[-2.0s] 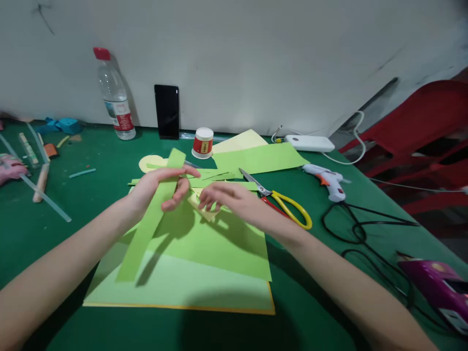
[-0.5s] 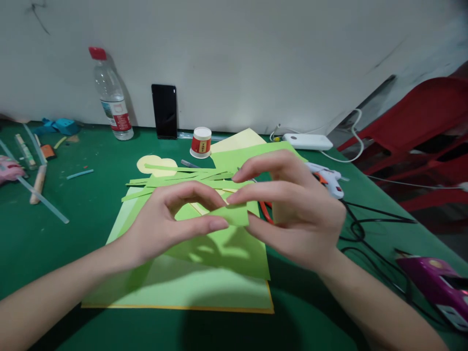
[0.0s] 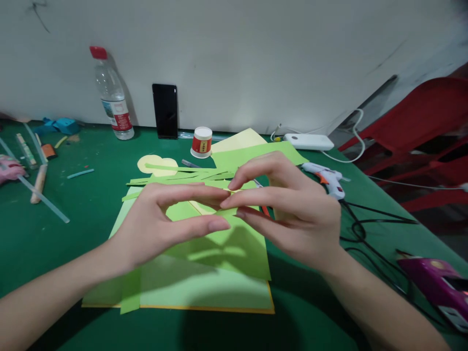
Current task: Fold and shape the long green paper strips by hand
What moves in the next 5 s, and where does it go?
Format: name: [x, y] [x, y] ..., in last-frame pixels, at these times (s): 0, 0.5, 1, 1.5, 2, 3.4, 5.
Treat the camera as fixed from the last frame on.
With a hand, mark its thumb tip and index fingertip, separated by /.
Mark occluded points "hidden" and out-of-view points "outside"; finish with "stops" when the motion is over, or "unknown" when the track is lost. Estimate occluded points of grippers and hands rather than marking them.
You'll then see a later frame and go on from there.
long green paper strip: [223, 213] [219, 214] [216, 208] [217, 211] [224, 213] [186, 263] [173, 277]
left hand: [229, 224]/[238, 202] [226, 226]/[229, 205] [221, 215]/[225, 211] [226, 220]/[233, 210] [217, 217]/[233, 224] [222, 232]/[217, 253] [218, 250]/[204, 273]
right hand: [234, 205]/[222, 215] [231, 203]/[226, 210] [233, 211]/[226, 221] [235, 210]/[230, 219] [235, 211]/[230, 224] [224, 222]/[223, 230] [230, 237]/[227, 246]

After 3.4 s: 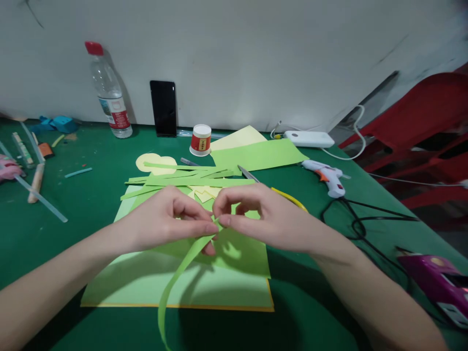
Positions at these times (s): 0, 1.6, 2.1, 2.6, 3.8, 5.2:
long green paper strip: [184, 263] [171, 278] [165, 260] [169, 274] [167, 266] [156, 262]
left hand: [220, 231]/[215, 252] [216, 250]/[202, 273] unknown
right hand: [222, 221]/[221, 229] [229, 236]/[226, 245] [248, 229]/[253, 238] [217, 236]/[212, 245] [245, 214]/[244, 220] [223, 239]/[243, 263]

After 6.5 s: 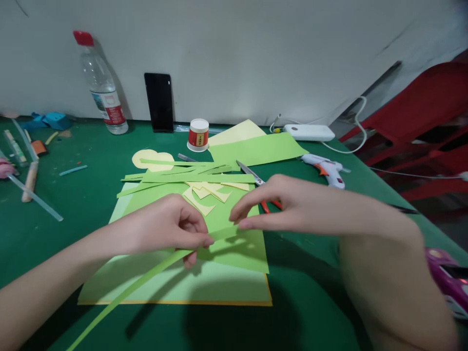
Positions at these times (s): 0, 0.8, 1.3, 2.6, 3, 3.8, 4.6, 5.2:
long green paper strip: [174, 257] [229, 225] [215, 235] [221, 238] [245, 230] [223, 200] [169, 247] [169, 263]
left hand: [217, 247]/[204, 261] [221, 242]/[201, 255] [220, 243]/[203, 259] [221, 248]/[215, 264] [211, 243]/[198, 270] [187, 184]/[206, 172] [202, 189]/[197, 201] [212, 209]/[219, 220]
right hand: [238, 226]/[233, 231] [246, 224]/[268, 249] [221, 239]/[227, 260] [225, 238]/[245, 262] [263, 222]/[285, 244] [226, 212]/[224, 214] [196, 231]/[200, 230] [211, 205]/[215, 206]

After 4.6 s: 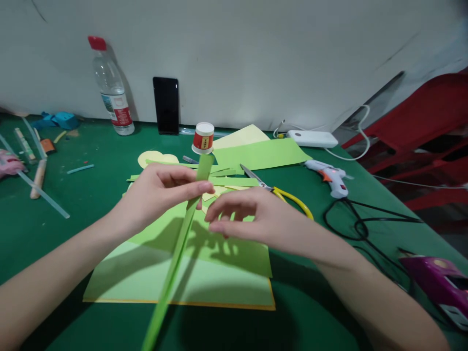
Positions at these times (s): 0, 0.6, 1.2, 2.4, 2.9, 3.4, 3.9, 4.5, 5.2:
long green paper strip: [181, 246] [182, 261] [178, 247] [214, 213] [121, 289] [116, 247] [122, 267] [202, 213] [108, 294]
left hand: [213, 190]/[208, 202] [222, 210]/[230, 220] [218, 223]/[216, 239] [202, 214]/[193, 229] [220, 230]/[225, 211] [208, 210]/[197, 222] [211, 227]/[208, 239] [193, 215]/[183, 227] [213, 226]/[212, 241]
right hand: [207, 231]/[209, 230] [222, 206]/[226, 207] [263, 186]/[266, 189] [252, 212]/[251, 221] [230, 226]/[226, 235] [240, 215]/[243, 225] [227, 227]/[222, 234] [270, 221]/[269, 226] [225, 222]/[220, 232]

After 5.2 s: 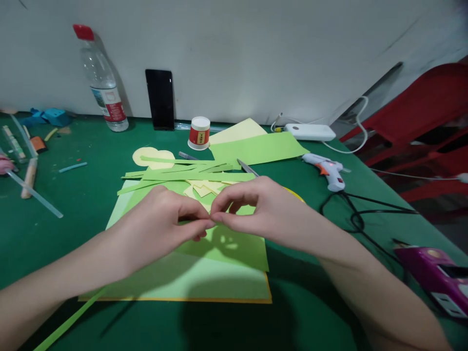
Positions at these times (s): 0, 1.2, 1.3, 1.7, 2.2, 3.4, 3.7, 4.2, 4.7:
long green paper strip: [95, 297] [201, 203] [209, 211] [107, 287] [203, 200] [214, 210] [225, 199] [233, 188] [222, 203]
left hand: [207, 223]/[205, 238] [193, 207]/[190, 220] [199, 213]/[199, 225] [212, 223]/[210, 241] [192, 204]/[188, 216] [208, 210]/[215, 217] [196, 206]/[201, 213] [191, 205]/[195, 211] [191, 210]/[195, 218]
right hand: [219, 219]/[214, 229] [250, 182]/[252, 186] [230, 201]/[232, 205] [220, 221]/[215, 229] [246, 201]/[246, 209] [221, 207]/[219, 218] [243, 193]/[242, 201] [260, 182]/[258, 182] [233, 200]/[237, 211]

